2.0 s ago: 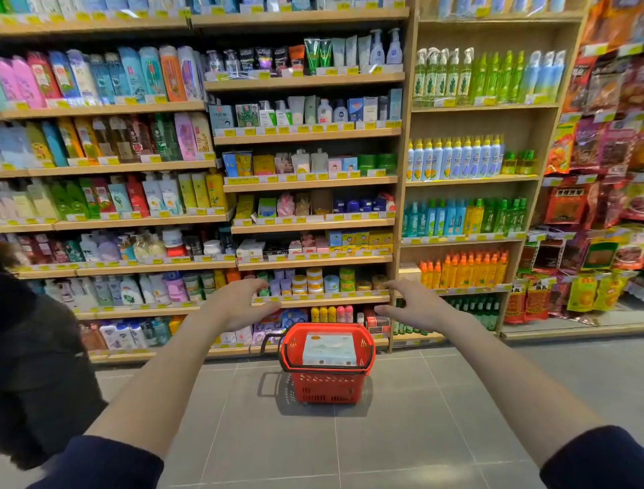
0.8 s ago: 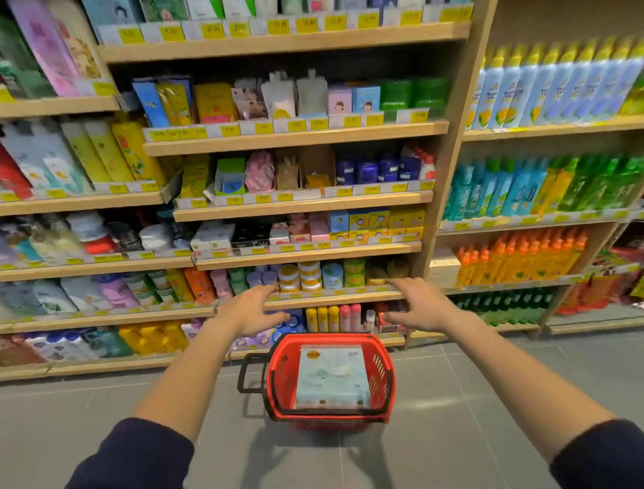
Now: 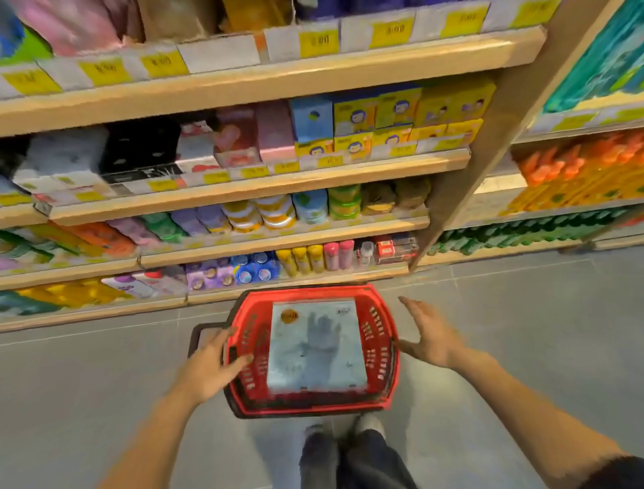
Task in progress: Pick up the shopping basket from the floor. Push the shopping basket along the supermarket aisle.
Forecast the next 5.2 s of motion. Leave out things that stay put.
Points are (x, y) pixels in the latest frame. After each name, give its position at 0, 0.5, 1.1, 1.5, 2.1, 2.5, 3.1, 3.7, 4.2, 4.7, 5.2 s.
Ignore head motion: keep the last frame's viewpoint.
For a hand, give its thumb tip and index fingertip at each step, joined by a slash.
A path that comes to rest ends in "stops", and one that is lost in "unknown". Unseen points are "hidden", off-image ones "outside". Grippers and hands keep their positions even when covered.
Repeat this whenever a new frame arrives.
red shopping basket: (313, 351) (313, 351) (310, 351) (313, 352) (259, 344) (116, 397) outside outside outside outside outside
light blue tissue pack: (316, 346) (316, 346) (316, 344) (317, 342) (259, 334) (96, 373) outside outside outside outside hidden
left hand: (254, 360)/(242, 333) (254, 352)/(239, 336) (252, 353)/(234, 319) (247, 359)/(235, 322) (128, 387)/(74, 344) outside unknown
right hand: (390, 341)/(401, 293) (374, 338)/(388, 310) (374, 348)/(383, 314) (377, 335)/(384, 300) (363, 278)/(369, 224) (258, 234)/(253, 154) outside outside outside outside outside

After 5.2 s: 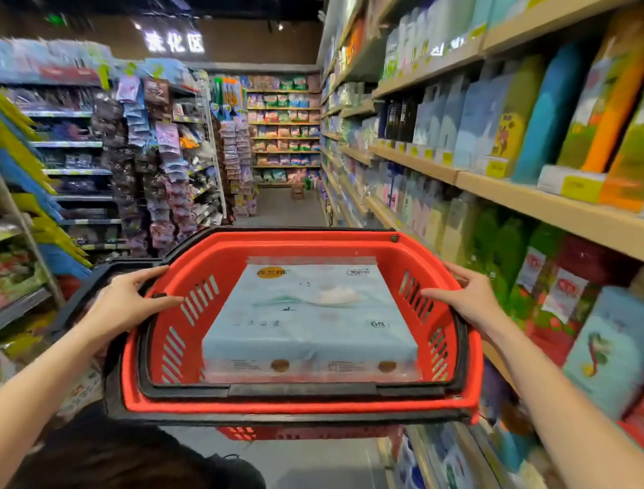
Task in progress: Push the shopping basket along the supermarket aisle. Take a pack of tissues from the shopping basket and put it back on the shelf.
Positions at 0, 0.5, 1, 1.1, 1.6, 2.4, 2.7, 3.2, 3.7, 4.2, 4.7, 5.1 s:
red shopping basket: (300, 331) (292, 234) (292, 209) (292, 207) (281, 194) (271, 187) (270, 185) (283, 187) (296, 196) (304, 216) (315, 241) (319, 244)
light blue tissue pack: (311, 315) (299, 225) (297, 203) (296, 202) (283, 191) (274, 187) (273, 186) (288, 192) (300, 205) (306, 226) (316, 250) (320, 254)
left hand: (186, 300)/(173, 268) (227, 214)/(211, 199) (245, 194)/(236, 183) (248, 194)/(238, 184) (244, 185)/(237, 178) (244, 181)/(242, 176) (249, 179)/(249, 175) (275, 183)/(279, 179) (297, 198)/(305, 195) (306, 219)/(314, 217) (315, 242)/(322, 238) (319, 245)/(325, 241)
right hand: (422, 293)/(436, 263) (364, 213)/(373, 198) (344, 195)/(351, 184) (340, 195)/(346, 185) (319, 185)/(326, 178) (301, 184)/(308, 181) (294, 184)/(306, 184) (303, 198)/(314, 196) (305, 212)/(314, 211) (309, 232)/(317, 232) (319, 257)/(327, 258) (324, 262)/(330, 263)

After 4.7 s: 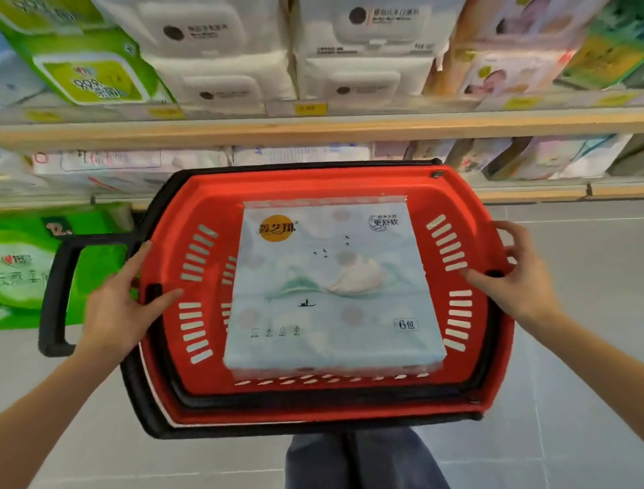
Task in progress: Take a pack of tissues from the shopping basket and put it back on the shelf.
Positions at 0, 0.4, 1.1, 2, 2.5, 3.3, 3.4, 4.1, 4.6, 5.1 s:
red shopping basket: (322, 297) (335, 265) (344, 261) (344, 261) (344, 261) (344, 261) (344, 261) hidden hidden hidden
light blue tissue pack: (331, 286) (343, 265) (347, 265) (343, 263) (354, 238) hidden hidden hidden hidden hidden
left hand: (182, 291)/(148, 238) (206, 267)/(174, 224) (246, 280)/(203, 234) (311, 286)/(275, 219) (303, 277)/(250, 162) unknown
right hand: (458, 267)/(491, 223) (458, 245)/(487, 210) (469, 247)/(491, 212) (384, 281)/(409, 222) (427, 269)/(455, 182) unknown

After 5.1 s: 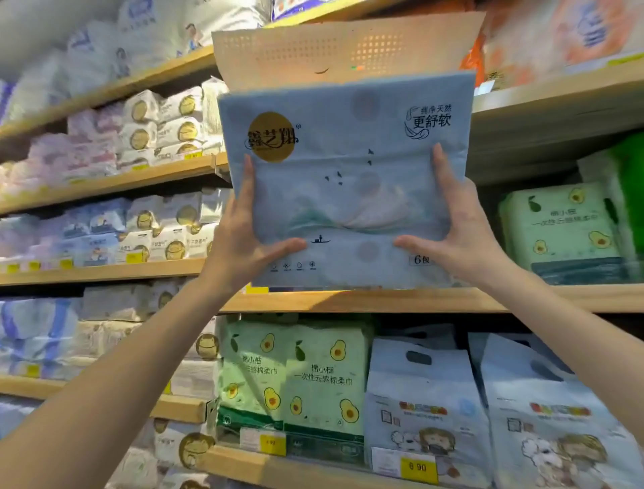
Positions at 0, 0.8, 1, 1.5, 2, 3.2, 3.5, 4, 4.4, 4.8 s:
light blue tissue pack: (346, 187) (294, 219) (295, 230) (306, 238) (309, 244) (299, 245) (296, 242) stops
left hand: (312, 237)/(244, 149) (286, 243)/(243, 192) (286, 256)/(250, 203) (293, 261)/(266, 214) (293, 262)/(269, 220) (283, 260)/(271, 226) (274, 265)/(261, 227) (276, 260)/(254, 218) (285, 269)/(264, 220) (286, 267)/(266, 213)
right hand: (390, 238)/(439, 142) (338, 244)/(353, 182) (336, 257)/(354, 192) (337, 258)/(351, 196) (346, 261)/(353, 205) (346, 264)/(355, 210) (349, 265)/(361, 213) (347, 264)/(346, 210) (337, 268)/(344, 203) (337, 263)/(341, 196)

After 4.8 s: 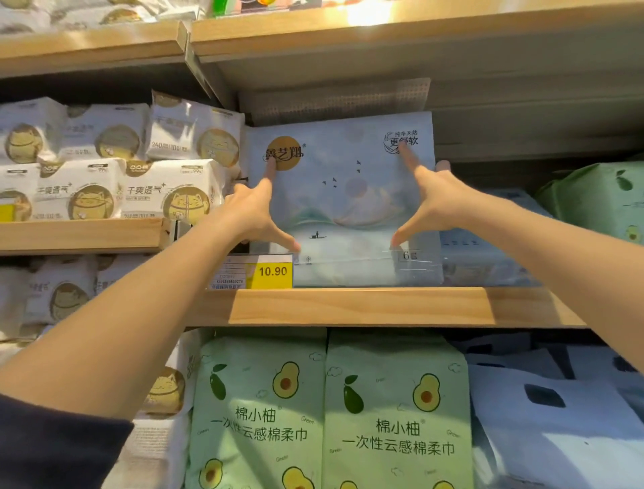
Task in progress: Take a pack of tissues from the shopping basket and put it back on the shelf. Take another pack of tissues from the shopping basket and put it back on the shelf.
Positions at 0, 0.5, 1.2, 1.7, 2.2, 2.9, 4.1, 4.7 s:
left hand: (304, 246)/(269, 156) (303, 245)/(272, 197) (303, 239)/(275, 192) (307, 220)/(275, 173) (411, 242)/(346, 158) unknown
right hand: (391, 242)/(402, 137) (389, 241)/(397, 159) (393, 243)/(408, 169) (409, 240)/(421, 164) (632, 269)/(602, 162) unknown

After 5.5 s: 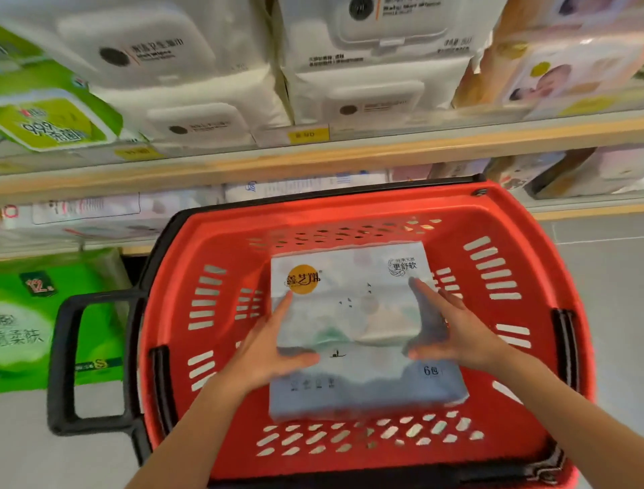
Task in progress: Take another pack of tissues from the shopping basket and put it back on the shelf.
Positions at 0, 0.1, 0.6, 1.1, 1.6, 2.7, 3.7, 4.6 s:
left hand: (324, 356)/(294, 284) (325, 358)/(292, 285) (319, 376)/(282, 278) unknown
right hand: (403, 363)/(409, 276) (402, 360)/(408, 279) (415, 379)/(419, 268) unknown

